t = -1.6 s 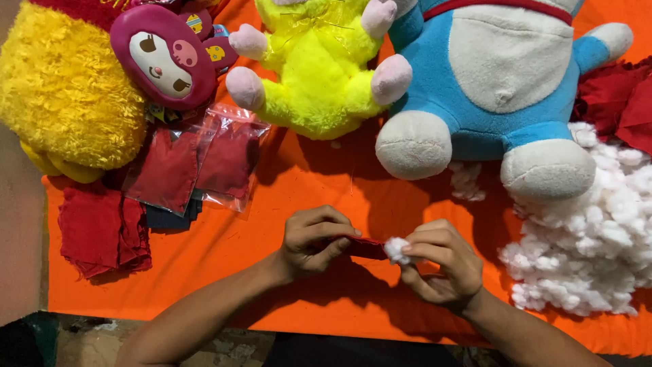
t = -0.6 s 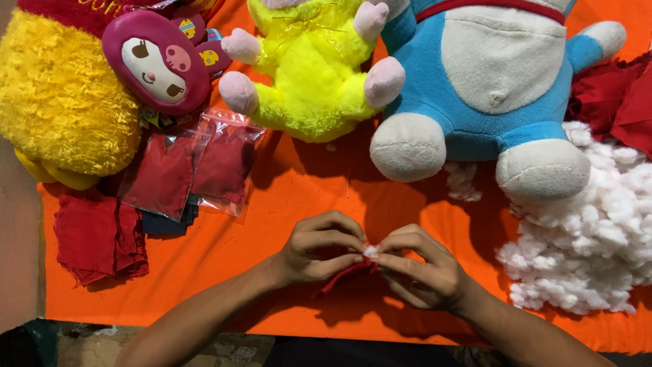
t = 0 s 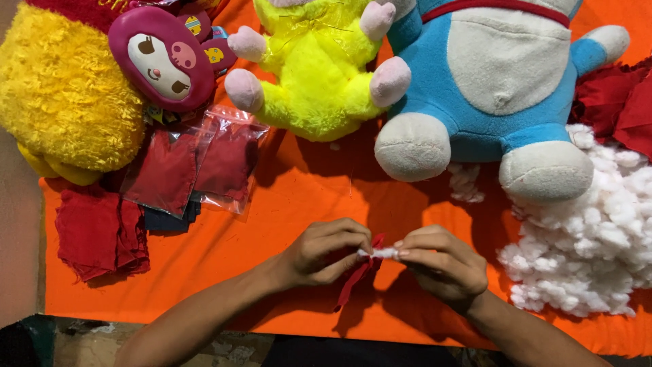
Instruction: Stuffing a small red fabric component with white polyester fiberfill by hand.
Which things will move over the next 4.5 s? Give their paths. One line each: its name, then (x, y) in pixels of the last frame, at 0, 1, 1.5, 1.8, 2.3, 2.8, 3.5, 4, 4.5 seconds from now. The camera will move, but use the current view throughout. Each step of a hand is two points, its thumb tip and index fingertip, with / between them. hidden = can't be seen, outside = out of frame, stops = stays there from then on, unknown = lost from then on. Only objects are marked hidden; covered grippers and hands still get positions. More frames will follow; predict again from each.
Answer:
small red fabric pouch: (358, 274) (354, 268) (355, 269) (356, 271) (358, 274) (358, 279) (367, 251) (373, 258) (381, 265)
white fiberfill tuft: hidden hidden (438, 210) (400, 215) (393, 209) stops
right hand: (402, 261)/(400, 251) (391, 248)/(391, 224) (438, 207)/(433, 202) (415, 207)/(428, 211) (388, 268)/(383, 253) (386, 272)/(371, 266) (384, 261)/(395, 243) (370, 275)/(388, 272) (370, 284)/(373, 274)

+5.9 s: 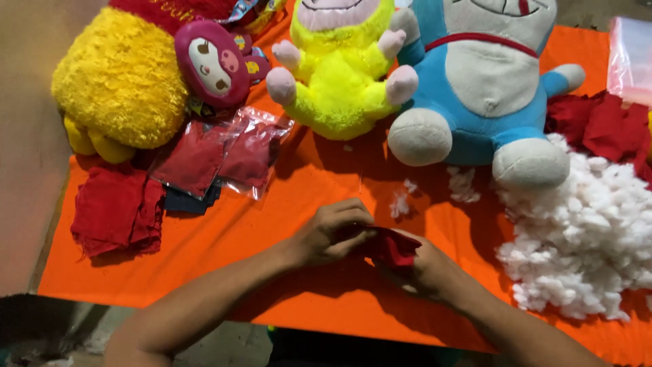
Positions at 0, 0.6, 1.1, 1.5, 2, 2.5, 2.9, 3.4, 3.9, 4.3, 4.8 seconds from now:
small red fabric pouch: (389, 249) (363, 202) (366, 207) (372, 216) (369, 244) (382, 256) (380, 254) (369, 254) (369, 250) (376, 230) (385, 239)
white fiberfill tuft: (399, 205) (399, 205) (418, 209) (414, 224) (394, 239) (381, 247) (382, 242) hidden hidden hidden hidden
left hand: (372, 230)/(378, 227) (358, 194)/(356, 202) (376, 231)/(374, 193) (375, 239)/(377, 198) (370, 226)/(385, 214) (373, 240)/(375, 238) (377, 236)/(385, 234) (376, 233)/(380, 229) (374, 234)/(381, 230) (360, 258)/(381, 210) (373, 234)/(384, 227)
right hand: (377, 254)/(386, 245) (412, 210)/(413, 194) (424, 210)/(422, 201) (407, 237)/(427, 215) (398, 235)/(400, 226) (386, 237)/(381, 225) (390, 234)/(386, 225) (393, 253)/(387, 249) (391, 251)/(384, 246) (398, 245)/(399, 234) (391, 249)/(394, 245)

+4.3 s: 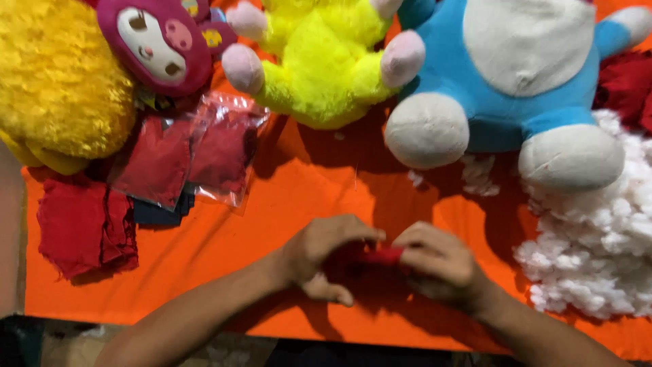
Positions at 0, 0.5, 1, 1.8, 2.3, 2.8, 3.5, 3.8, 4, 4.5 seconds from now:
small red fabric pouch: (373, 259) (383, 267) (382, 286) (389, 255) (396, 269) (393, 267) (395, 274) (395, 272) (391, 277) (391, 264)
left hand: (352, 304)/(378, 237) (369, 263)/(382, 254) (385, 290)/(400, 281) (368, 245)/(376, 232) (370, 254)/(386, 243) (372, 254)/(384, 244) (371, 267)/(383, 253) (374, 275)/(386, 261) (378, 281)/(390, 268) (367, 255)/(377, 243)
right hand: (399, 273)/(401, 258) (390, 281)/(394, 271) (373, 286)/(397, 290) (379, 276)/(396, 256) (372, 283)/(382, 262) (381, 282)/(370, 267) (369, 296)/(379, 267) (379, 275)/(398, 275) (366, 279)/(393, 279) (372, 277)/(375, 256)

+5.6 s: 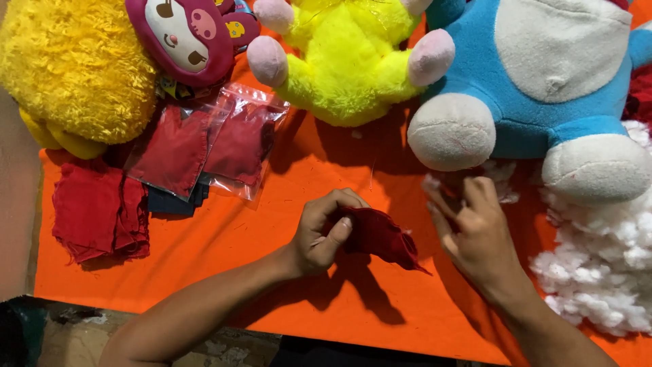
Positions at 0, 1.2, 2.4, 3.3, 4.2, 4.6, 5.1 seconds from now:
small red fabric pouch: (379, 236) (393, 238) (391, 242) (393, 239) (397, 239) (403, 256) (405, 262)
tiny white fiberfill wisp: (431, 185) (442, 244) (430, 249) hidden hidden hidden hidden
left hand: (348, 219)/(362, 214) (361, 226)/(371, 221) (361, 236)/(371, 223) (365, 235)/(372, 222) (371, 234)/(376, 225) (378, 243)/(385, 233) (380, 250)/(388, 239)
right hand: (430, 210)/(428, 175) (443, 251)/(459, 243) (430, 263)/(429, 256) (412, 269)/(424, 239) (401, 267)/(410, 245) (398, 279)/(390, 255) (395, 279)/(396, 260)

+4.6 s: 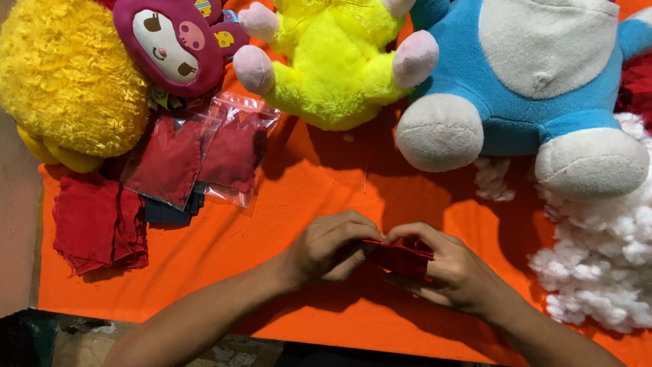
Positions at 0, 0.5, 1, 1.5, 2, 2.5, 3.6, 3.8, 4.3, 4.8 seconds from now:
left hand: (371, 246)/(378, 235) (374, 253)/(381, 241) (370, 250)/(380, 240) (368, 247)/(380, 238) (367, 245)/(378, 238) (369, 249)/(380, 237) (372, 249)/(380, 239) (373, 249)/(380, 240) (372, 251)/(383, 243) (378, 263)/(380, 237)
right hand: (394, 282)/(385, 257) (390, 281)/(391, 263) (398, 278)/(397, 267) (393, 274)/(404, 262) (397, 274)/(404, 267) (394, 271)/(403, 262) (404, 270)/(412, 266) (400, 271)/(412, 266) (390, 276)/(396, 270) (396, 275)/(398, 260)

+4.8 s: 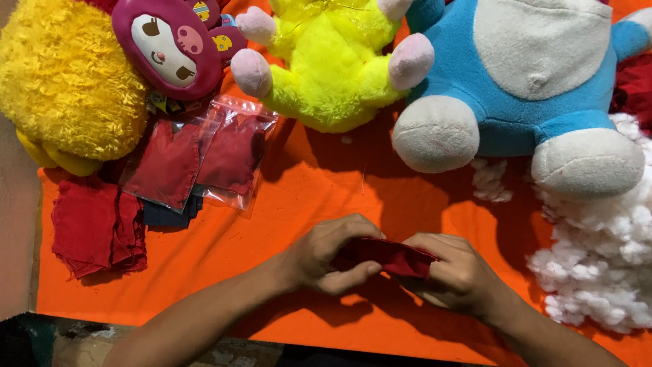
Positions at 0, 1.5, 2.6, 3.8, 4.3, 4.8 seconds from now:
small red fabric pouch: (385, 257) (371, 230) (367, 227) (366, 237) (364, 224) (363, 225)
loose white fiberfill clump: (490, 180) (480, 197) (423, 207) (431, 198) stops
small white fiberfill ball: hidden hidden (473, 207) (434, 268) (412, 276) (392, 284)
left hand: (376, 265)/(379, 239) (352, 218)/(349, 218) (352, 214)/(361, 215) (349, 273)/(358, 262) (367, 254)/(357, 251) (376, 263)/(368, 249)
right hand: (395, 277)/(397, 262) (461, 196)/(477, 183) (458, 207)/(459, 193) (398, 257)/(395, 246) (398, 251)/(399, 249) (419, 311)/(405, 285)

